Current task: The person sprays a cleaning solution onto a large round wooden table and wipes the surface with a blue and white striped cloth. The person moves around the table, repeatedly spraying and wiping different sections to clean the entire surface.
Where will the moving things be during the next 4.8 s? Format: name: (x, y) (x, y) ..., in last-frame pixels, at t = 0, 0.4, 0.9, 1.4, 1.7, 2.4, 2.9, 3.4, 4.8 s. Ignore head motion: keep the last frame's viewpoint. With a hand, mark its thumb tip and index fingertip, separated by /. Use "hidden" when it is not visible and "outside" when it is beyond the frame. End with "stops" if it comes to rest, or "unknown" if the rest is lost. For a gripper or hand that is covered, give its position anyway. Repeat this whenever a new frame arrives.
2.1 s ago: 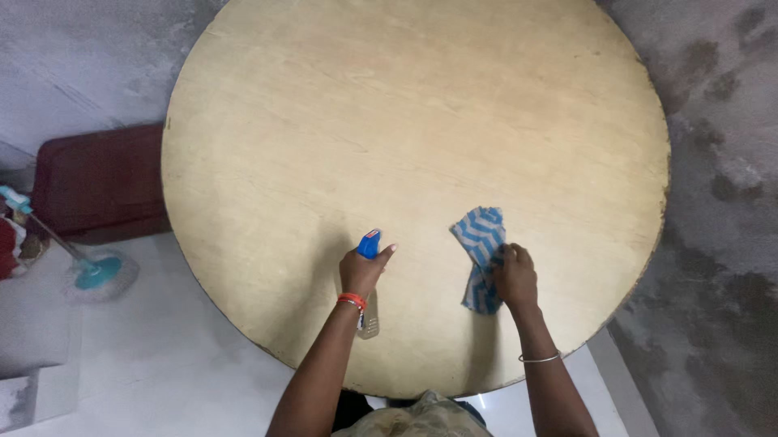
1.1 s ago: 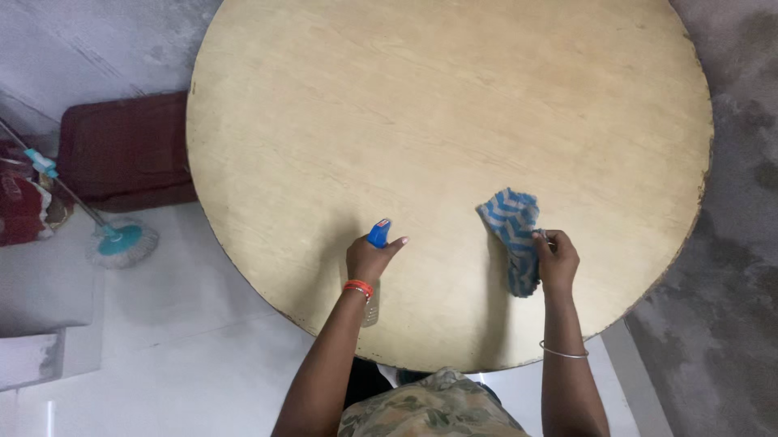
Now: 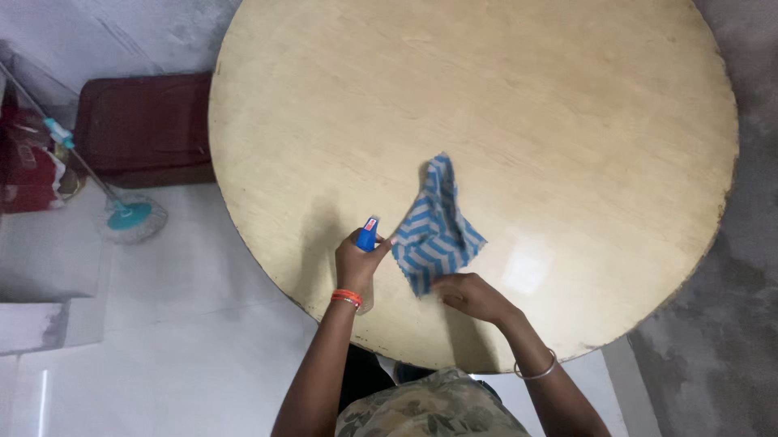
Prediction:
clear spray bottle with blue nozzle: (363, 260) (361, 262) (365, 260) (365, 259) (366, 262) (359, 263) (353, 265) (358, 261) (334, 259)
blue and white zigzag cloth: (435, 233) (428, 226) (432, 219) (425, 221) (428, 219) (428, 222) (431, 215) (514, 218) (411, 168)
left hand: (394, 241)/(380, 244) (383, 245)/(375, 233) (386, 244)/(374, 242) (385, 248)/(372, 243) (386, 250)/(369, 243) (378, 250)/(366, 246) (372, 252)/(361, 250) (374, 252)/(363, 247) (342, 253)/(338, 240)
right hand: (444, 300)/(432, 287) (432, 252)/(434, 238) (421, 227)/(419, 220) (422, 230)/(425, 210) (387, 237)/(381, 228) (480, 228)/(480, 209) (385, 230)/(372, 203) (489, 216)/(503, 192) (380, 174)/(385, 146)

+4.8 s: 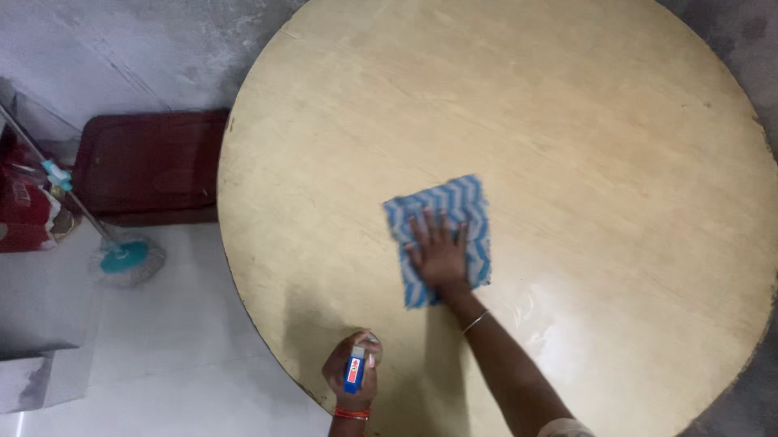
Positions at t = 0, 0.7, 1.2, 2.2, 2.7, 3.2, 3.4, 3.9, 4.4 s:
clear spray bottle with blue nozzle: (361, 357) (347, 357) (360, 347) (383, 328) (379, 321) (385, 324) (393, 330) (398, 322) (399, 324)
blue and white zigzag cloth: (441, 239) (541, 378) (477, 302) (458, 291) (485, 268) (588, 373) (491, 390) (521, 291) (603, 372)
left hand: (370, 352)/(365, 332) (354, 349)/(345, 325) (368, 330)/(362, 313) (396, 317)/(391, 315) (385, 307)/(381, 306) (388, 305)/(384, 303) (397, 309)/(389, 297) (404, 310)/(401, 311) (406, 311)/(401, 309)
right hand: (408, 244)/(414, 214) (492, 366)/(518, 337) (445, 302)/(450, 270) (428, 287)/(443, 257) (465, 262)/(471, 238) (561, 351)/(593, 332) (458, 396)/(470, 361) (495, 287)/(502, 258) (575, 347)/(607, 330)

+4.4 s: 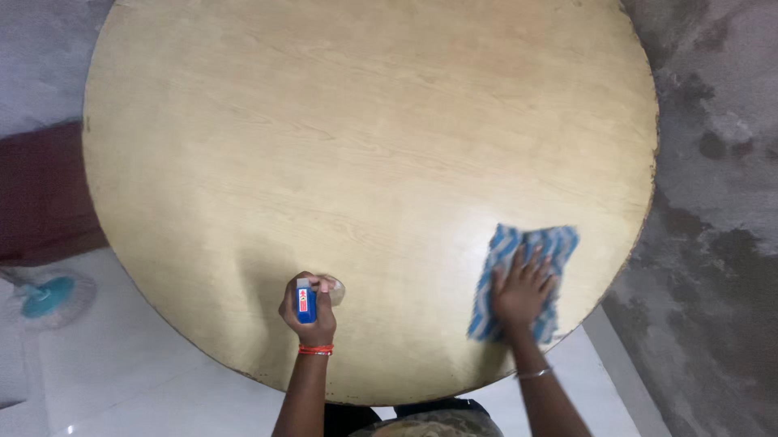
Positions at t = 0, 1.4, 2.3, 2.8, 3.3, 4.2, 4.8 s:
clear spray bottle with blue nozzle: (319, 295) (315, 300) (308, 289) (314, 290) (309, 299) (242, 315) (233, 309)
blue and white zigzag cloth: (523, 283) (523, 266) (479, 165) (556, 258) (433, 307) (345, 313) (410, 299)
left hand: (322, 281)/(317, 279) (317, 283)/(316, 282) (310, 276)/(306, 274) (317, 276)/(310, 271) (311, 283)/(295, 268) (251, 299)/(242, 290) (239, 293)/(240, 295)
right hand: (496, 268)/(522, 245) (490, 264)/(500, 235) (454, 161)/(465, 135) (533, 241)/(555, 221) (388, 312)/(402, 279) (308, 337)/(311, 304) (370, 299)/(389, 267)

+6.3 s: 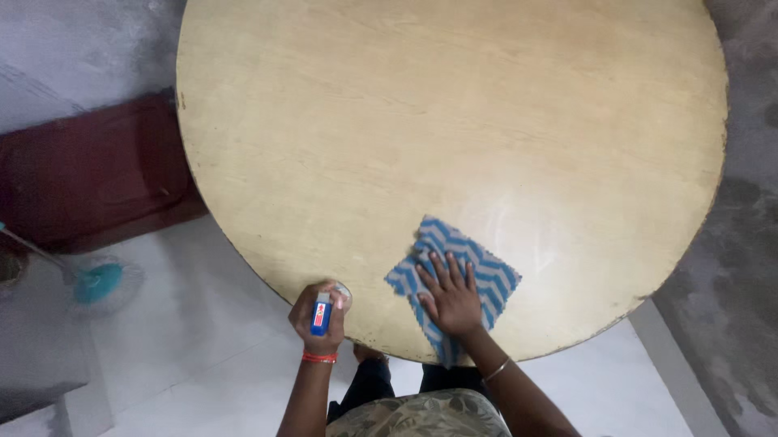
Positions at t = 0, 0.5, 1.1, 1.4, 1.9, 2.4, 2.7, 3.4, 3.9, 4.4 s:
clear spray bottle with blue nozzle: (329, 305) (327, 303) (328, 309) (328, 299) (379, 270) (372, 270) (353, 281) (320, 277) (325, 268) (331, 287)
blue and white zigzag cloth: (452, 282) (533, 216) (527, 276) (555, 216) (502, 251) (504, 264) (488, 286) (484, 291) (485, 289) (445, 305)
left hand: (338, 296)/(332, 285) (330, 293)/(328, 290) (329, 299)/(326, 296) (327, 293)/(323, 290) (415, 251)/(400, 254) (413, 238)/(380, 258) (402, 253)/(367, 268) (383, 243)/(348, 245) (375, 238)/(345, 245) (364, 242)/(343, 260)
right hand: (421, 295)/(420, 264) (501, 210)/(515, 184) (495, 260)/(513, 240) (529, 198)/(546, 180) (462, 252)/(477, 228) (464, 268)/(476, 243) (450, 288)/(463, 262) (445, 299)/(456, 271) (448, 298)/(457, 270) (408, 334)/(404, 299)

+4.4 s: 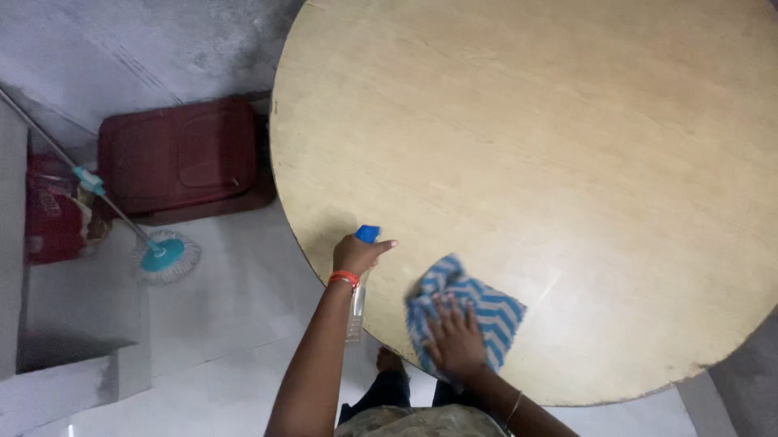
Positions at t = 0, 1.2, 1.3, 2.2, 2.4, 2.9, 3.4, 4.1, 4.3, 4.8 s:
clear spray bottle with blue nozzle: (359, 279) (333, 284) (329, 282) (323, 279) (321, 275) (320, 271) (350, 267) (449, 277) (453, 272) (438, 273)
blue and white zigzag cloth: (462, 318) (400, 252) (385, 228) (525, 278) (428, 266) (483, 196) (544, 310) (581, 308) (621, 288) (577, 209)
left hand: (396, 243)/(373, 257) (343, 273)/(340, 271) (338, 273)/(333, 270) (329, 266)/(322, 265) (326, 265)/(321, 265) (319, 258)/(313, 258) (352, 252)/(347, 244) (466, 268)/(457, 245) (469, 261)/(462, 251) (450, 261)/(444, 258)
right hand: (422, 339)/(424, 305) (364, 267)/(364, 242) (350, 244)/(347, 219) (490, 262)/(519, 246) (389, 284)/(393, 262) (461, 194)/(472, 170) (510, 298)/(539, 280) (558, 293)/(579, 275) (600, 269)/(624, 254) (540, 215)/(557, 190)

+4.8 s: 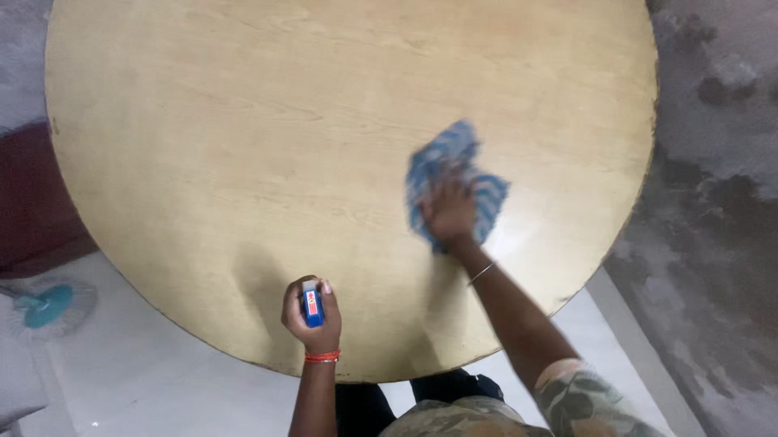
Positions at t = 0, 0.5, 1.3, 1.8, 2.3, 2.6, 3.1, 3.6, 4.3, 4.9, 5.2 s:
clear spray bottle with blue nozzle: (314, 303) (320, 301) (312, 275) (304, 287) (314, 292) (308, 314) (309, 333) (289, 338) (280, 346) stops
blue and white zigzag cloth: (453, 189) (515, 280) (323, 188) (536, 138) (480, 269) (429, 297) (417, 282) (449, 195) (529, 245) (404, 280) (500, 249)
left hand: (324, 287)/(317, 285) (323, 281)/(321, 280) (315, 265)/(313, 263) (297, 282)/(301, 276) (314, 276)/(312, 272) (308, 297)/(282, 280) (315, 314)/(306, 306) (285, 322)/(283, 321) (276, 335)/(272, 331) (277, 333)/(272, 330) (279, 329)/(274, 329)
right hand: (421, 203)/(433, 174) (488, 288)/(491, 257) (304, 203)/(295, 181) (511, 131)/(526, 107) (445, 278)/(462, 245) (406, 323)/(403, 290) (382, 309)/(389, 265) (414, 197)/(425, 166) (500, 247)/(514, 219) (380, 292)/(374, 260) (476, 246)/(490, 217)

